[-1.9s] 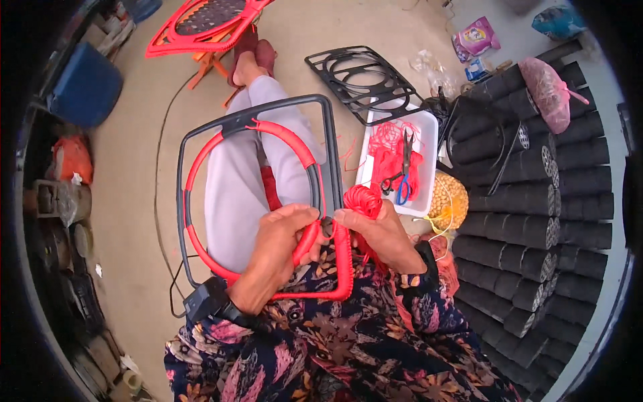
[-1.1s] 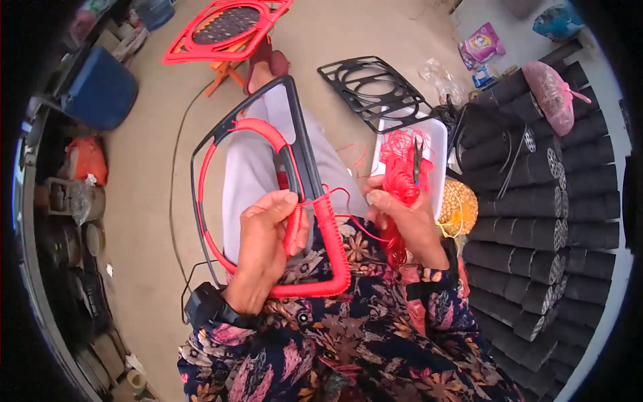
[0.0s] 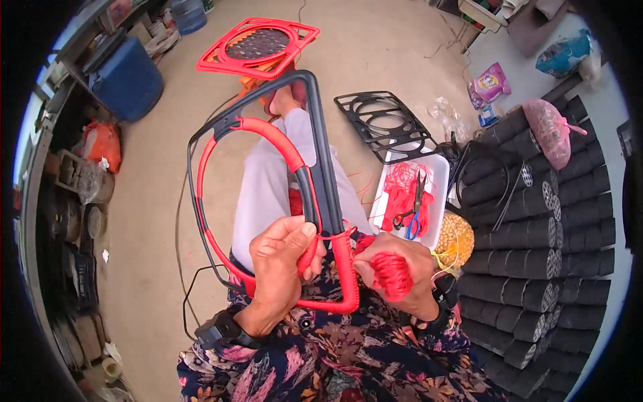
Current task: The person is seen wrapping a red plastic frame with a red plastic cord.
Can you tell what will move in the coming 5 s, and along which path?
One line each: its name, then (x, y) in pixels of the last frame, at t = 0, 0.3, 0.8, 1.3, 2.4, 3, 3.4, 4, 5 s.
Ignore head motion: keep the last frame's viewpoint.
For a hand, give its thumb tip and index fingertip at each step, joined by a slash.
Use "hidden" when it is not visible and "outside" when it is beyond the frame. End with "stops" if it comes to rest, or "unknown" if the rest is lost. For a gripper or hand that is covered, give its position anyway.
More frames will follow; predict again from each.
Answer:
black plastic frame partly wrapped in red cord: (269, 196) (271, 197) (274, 199) (279, 202) (292, 203) (281, 208) (288, 210) (290, 215) (290, 218)
bundle of red plastic cord: (388, 271) (395, 269) (398, 273) (382, 278) (387, 256) (386, 259) (377, 257) (412, 245) (404, 251)
left hand: (309, 225)/(315, 225) (310, 229)/(316, 228) (314, 234)/(319, 234) (315, 235)/(320, 235) (316, 241)/(323, 241) (319, 242)/(325, 244) (326, 241)/(331, 243) (326, 236)/(333, 243) (325, 233)/(330, 250)
right hand: (359, 263)/(365, 258) (359, 271)/(370, 263) (359, 278)/(366, 270) (346, 280)/(357, 270) (357, 273)/(359, 273) (354, 270)/(360, 268) (345, 261)/(357, 267) (385, 243)/(384, 244) (380, 260)/(386, 264)

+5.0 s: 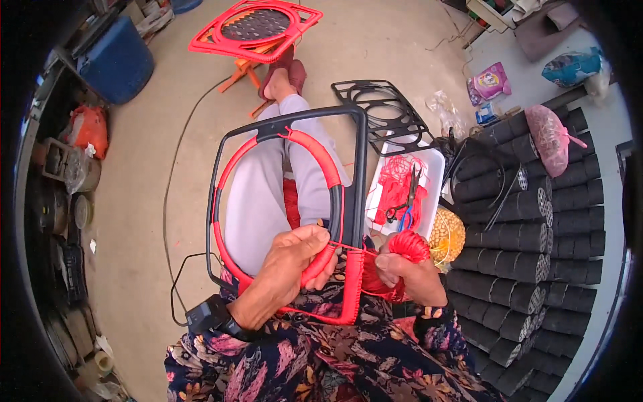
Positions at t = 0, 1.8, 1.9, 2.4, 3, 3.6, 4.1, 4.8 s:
black plastic frame partly wrapped in red cord: (287, 213) (285, 206) (284, 205) (282, 208) (274, 210) (278, 212) (281, 209) (262, 186)
bundle of red plastic cord: (404, 251) (383, 246) (395, 238) (382, 241) (382, 247) (388, 241) (388, 238) (455, 202)
left hand: (324, 230)/(328, 247) (340, 250)/(342, 255) (340, 250)/(342, 253) (320, 235)/(331, 250) (315, 247)/(315, 250) (316, 246)/(317, 251) (312, 244)/(316, 250) (285, 208)/(292, 229)
right hand: (379, 259)/(385, 263) (355, 254)/(363, 261) (369, 244)/(365, 250) (351, 252)/(360, 258) (350, 254)/(361, 262) (360, 248)/(360, 247) (380, 242)/(374, 230) (496, 191)/(486, 178)

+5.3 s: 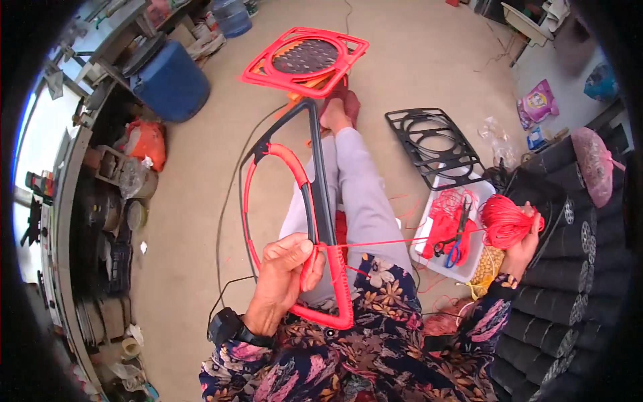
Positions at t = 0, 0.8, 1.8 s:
black plastic frame partly wrapped in red cord: (293, 213) (226, 213) (326, 236)
bundle of red plastic cord: (505, 221) (491, 177) (425, 153)
left hand: (306, 240)/(318, 251) (266, 274)/(289, 266) (365, 254)/(369, 265)
right hand: (538, 213)/(529, 203) (523, 169)/(514, 158) (432, 176)/(425, 152)

